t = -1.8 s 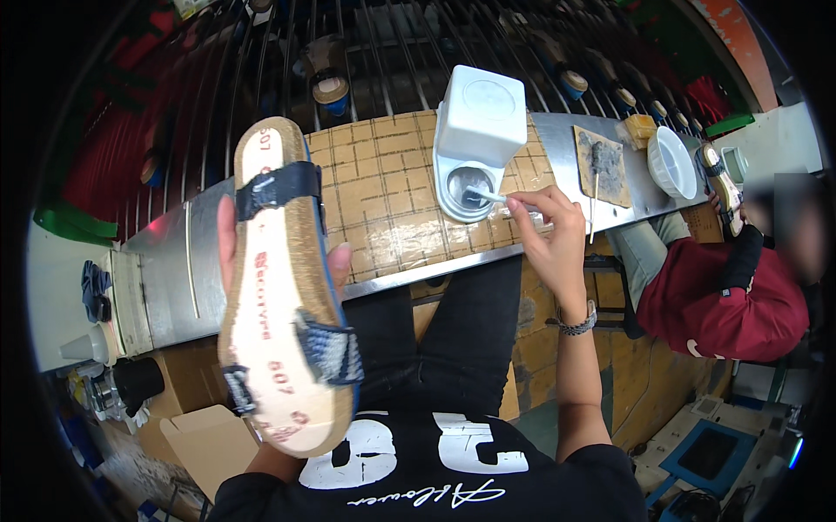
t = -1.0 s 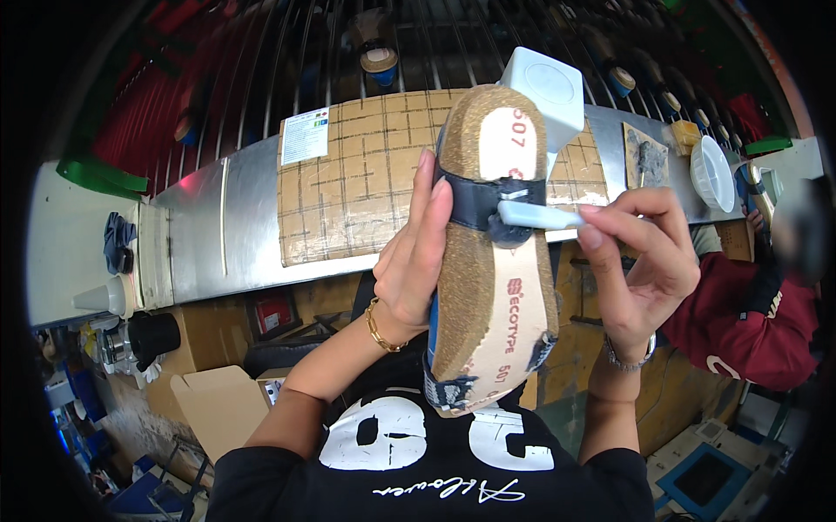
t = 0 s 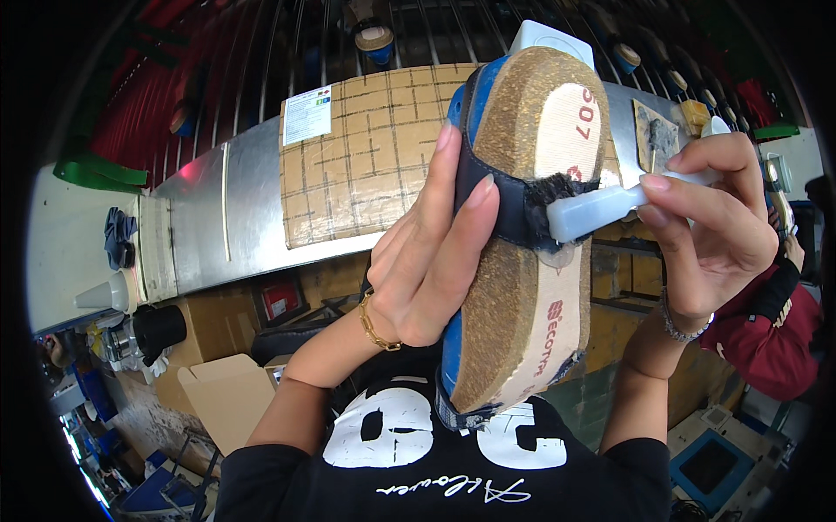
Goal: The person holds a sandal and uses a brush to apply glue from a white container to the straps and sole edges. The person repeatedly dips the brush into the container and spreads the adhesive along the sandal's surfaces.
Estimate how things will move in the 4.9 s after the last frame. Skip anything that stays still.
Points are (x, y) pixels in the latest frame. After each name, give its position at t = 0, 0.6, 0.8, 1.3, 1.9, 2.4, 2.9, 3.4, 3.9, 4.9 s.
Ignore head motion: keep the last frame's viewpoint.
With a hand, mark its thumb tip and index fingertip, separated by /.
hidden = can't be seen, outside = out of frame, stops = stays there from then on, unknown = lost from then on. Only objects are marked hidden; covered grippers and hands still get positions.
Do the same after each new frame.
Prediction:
cork sandal with patterned strap on blue last: (520, 241) (500, 211) (497, 202) (509, 204) (495, 213) (489, 214) (501, 232) (482, 199) (459, 178) (467, 195)
pale blue glue brush: (614, 204) (595, 195) (591, 195) (617, 173) (597, 240) (575, 322) (564, 328) (565, 126) (546, 247) (567, 260)
left hand: (472, 227)/(440, 142) (468, 205)/(433, 116) (459, 191)/(417, 104) (435, 181)/(389, 102) (480, 193)/(464, 96) (433, 165)/(394, 76) (460, 163)/(421, 65) (469, 151)/(385, 74) (444, 124)/(351, 56) (443, 124)/(356, 47)
right hand: (645, 211)/(647, 173) (621, 212)/(629, 174) (611, 215)/(628, 179) (641, 210)/(660, 180) (617, 242)/(628, 203) (588, 312)/(605, 297) (602, 310)/(603, 298) (590, 156)/(595, 121) (571, 267)/(586, 233) (591, 270)/(601, 233)

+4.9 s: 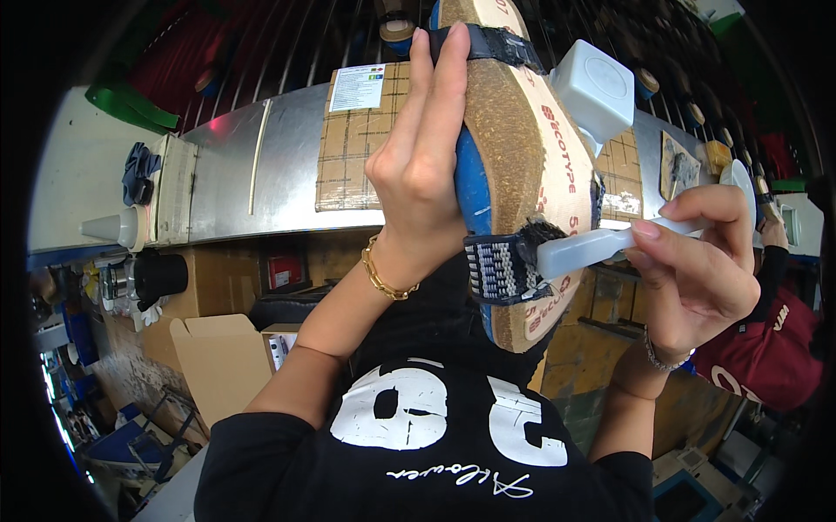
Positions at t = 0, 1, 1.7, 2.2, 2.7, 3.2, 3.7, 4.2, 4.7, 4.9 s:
cork sandal with patterned strap on blue last: (522, 176) (533, 196) (522, 185) (505, 161) (492, 146) (491, 153) (470, 166) (462, 186) (456, 182) (449, 182)
pale blue glue brush: (604, 244) (597, 320) (594, 283) (610, 263) (548, 285) (540, 273) (530, 285) (559, 265) (586, 260) (558, 309)
left hand: (507, 113)/(458, 26) (509, 127)/(488, 42) (507, 124)/(479, 38) (500, 121)/(423, 33) (483, 104)/(394, 29) (471, 110)/(418, 36) (478, 129)/(449, 59) (484, 134)/(465, 77) (499, 145)/(457, 72) (470, 128)/(452, 74)
right hand: (621, 259)/(637, 222) (624, 309)/(629, 263) (625, 293)/(626, 260) (612, 274)/(637, 246) (578, 312)/(577, 284) (563, 296)/(558, 280) (568, 288)/(565, 273) (574, 266)/(584, 246) (583, 275)/(597, 252) (583, 298)/(583, 279)

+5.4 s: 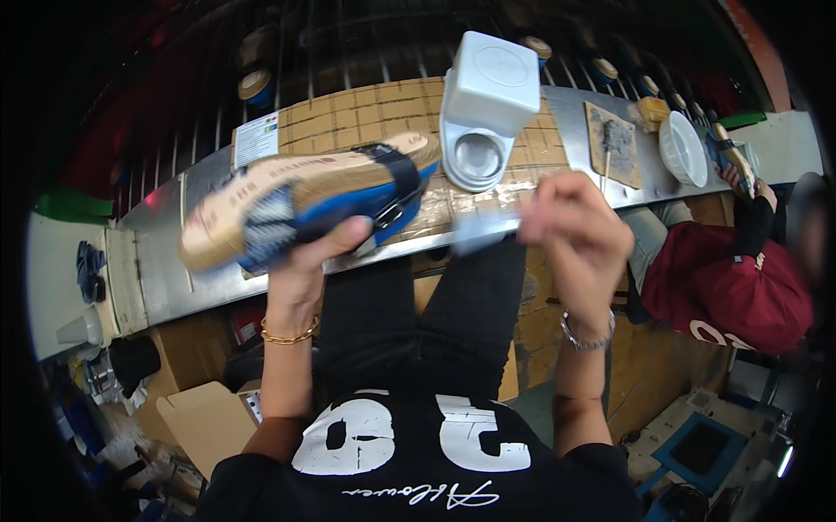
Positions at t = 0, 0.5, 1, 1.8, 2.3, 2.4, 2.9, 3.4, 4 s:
cork sandal with patterned strap on blue last: (313, 202) (278, 231) (297, 235) (423, 242) (434, 250) (433, 251) (433, 254) (431, 257) (397, 243)
pale blue glue brush: (494, 230) (499, 157) (500, 162) (485, 237) (501, 195) (507, 188) (509, 225) (505, 262) (481, 243)
left hand: (353, 217)/(320, 165) (191, 195)/(320, 137) (214, 199)/(332, 168) (328, 204)/(437, 184) (330, 255)/(451, 215) (330, 259)/(450, 219) (316, 259)/(458, 234) (310, 247)/(468, 241) (271, 185)/(435, 158)
right hand: (524, 223)/(518, 197) (525, 166)/(525, 155) (524, 166)/(526, 162) (520, 235)/(525, 212) (546, 208)/(552, 179) (549, 208)/(557, 178) (545, 229)/(552, 197) (539, 264)/(538, 231) (508, 236)/(515, 208)

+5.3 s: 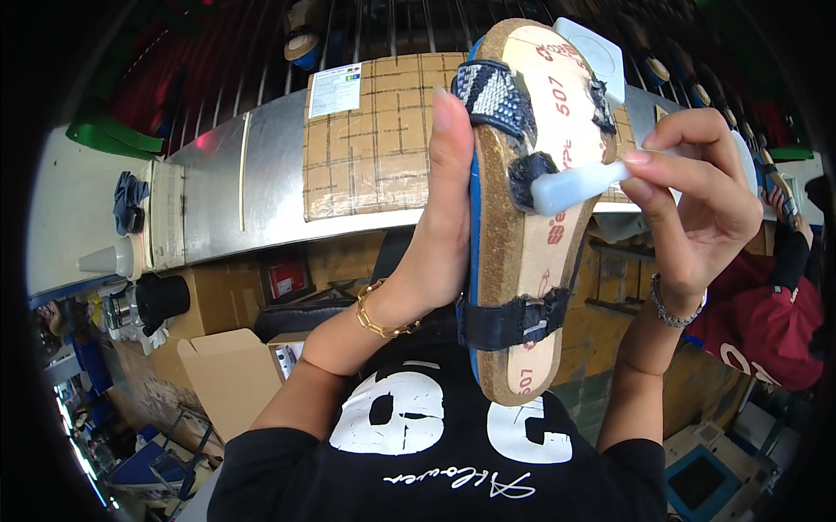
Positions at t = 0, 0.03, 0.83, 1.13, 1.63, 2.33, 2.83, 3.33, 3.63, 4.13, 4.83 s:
cork sandal with patterned strap on blue last: (533, 215) (533, 216) (497, 190) (485, 188) (454, 177) (371, 124) (391, 126) (451, 156) (475, 160) (475, 172) (481, 181)
pale blue glue brush: (594, 180) (594, 182) (570, 259) (564, 275) (539, 137) (539, 261) (532, 250) (528, 315) (522, 320) (535, 326) (537, 309)
left hand: (423, 81)/(568, 105) (423, 80)/(566, 102) (331, 88)/(512, 60) (333, 88)/(498, 58) (287, 100)/(436, 42) (334, 146)/(233, 138) (244, 117)/(344, 20) (344, 47)/(468, 52) (382, 35)/(494, 52) (409, 42)/(504, 61) (397, 46)/(507, 65)
right hand: (627, 179)/(627, 151) (626, 183)/(626, 155) (604, 268)/(596, 221) (603, 282)/(592, 241) (587, 171)/(585, 141) (579, 278)/(560, 249) (564, 273)/(556, 253) (565, 289)/(558, 278) (573, 300)/(550, 285) (574, 291)/(558, 278) (558, 271)/(555, 258)

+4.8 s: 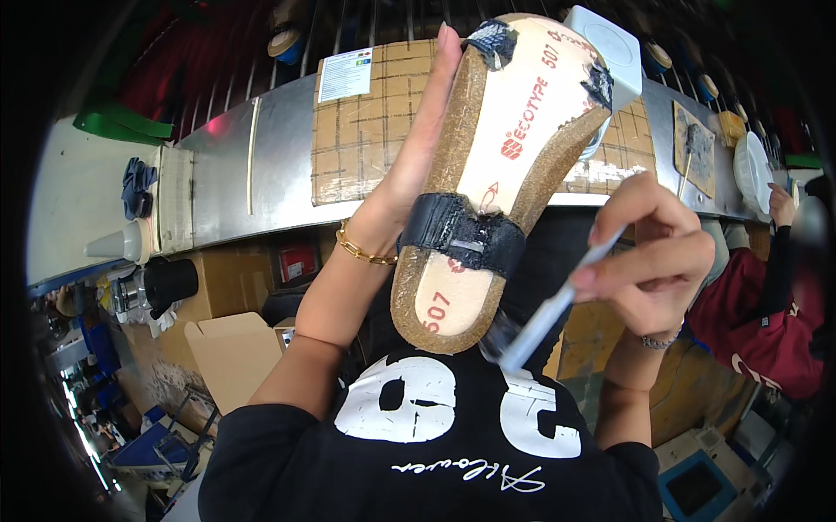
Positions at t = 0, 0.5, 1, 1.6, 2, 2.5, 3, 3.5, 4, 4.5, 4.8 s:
cork sandal with patterned strap on blue last: (496, 176) (482, 174) (424, 11) outside outside stops
pale blue glue brush: (549, 311) (580, 316) (600, 156) (601, 163) (601, 163) (602, 153) (603, 142) (591, 131) (605, 145) (605, 176) (632, 130)
cork sandal with striped strap on blue last: hidden hidden outside outside outside (686, 124) (412, 129) (339, 137) (453, 190) (542, 178) (557, 192)
left hand: (408, 33)/(526, 55) (419, 50)/(512, 66) outside/(436, 6) outside outside/(446, 15) (607, 161)/(630, 143) (403, 290)/(345, 34) (405, 139)/(281, 68) (440, 175)/(378, 123) (513, 178)/(457, 98) (517, 186)/(469, 96)
right hand: (573, 275)/(571, 263) (592, 295)/(597, 272) (616, 159)/(619, 148) (581, 34)/(582, 3) (608, 5)/(601, 6) (735, 253)/(696, 164) (621, 158)/(622, 139) (616, 147)/(617, 132) (622, 148)/(614, 146) (632, 183)/(645, 152) (660, 153)/(684, 124)

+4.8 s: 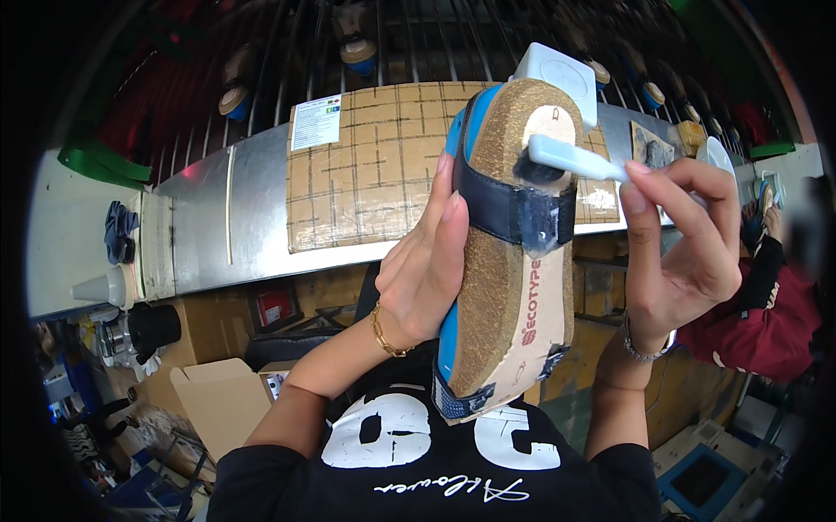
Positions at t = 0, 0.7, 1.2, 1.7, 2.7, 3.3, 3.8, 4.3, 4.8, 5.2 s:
pale blue glue brush: (590, 163) (599, 224) (595, 181) (592, 213) (575, 286) (556, 326) (553, 313) (523, 226) (539, 233) (552, 253)
cork sandal with striped strap on blue last: (509, 251) (507, 251) (505, 241) (492, 235) (471, 239) (473, 249) (495, 267) (430, 209) (423, 214) (424, 226)
left hand: (481, 233)/(431, 150) (476, 242)/(431, 160) (481, 229)/(426, 155) (478, 223)/(425, 144) (489, 211)/(437, 130) (484, 199)/(423, 121) (488, 205)/(429, 119) (451, 154)/(337, 90) (451, 154)/(347, 88) (456, 150)/(345, 76)
right hand: (614, 191)/(634, 163) (619, 232)/(626, 197) (622, 215)/(627, 185) (604, 245)/(628, 221) (584, 288)/(597, 263) (583, 322)/(580, 309) (589, 318)/(577, 280) (557, 237)/(556, 213) (562, 260)/(572, 235) (557, 263)/(568, 247)

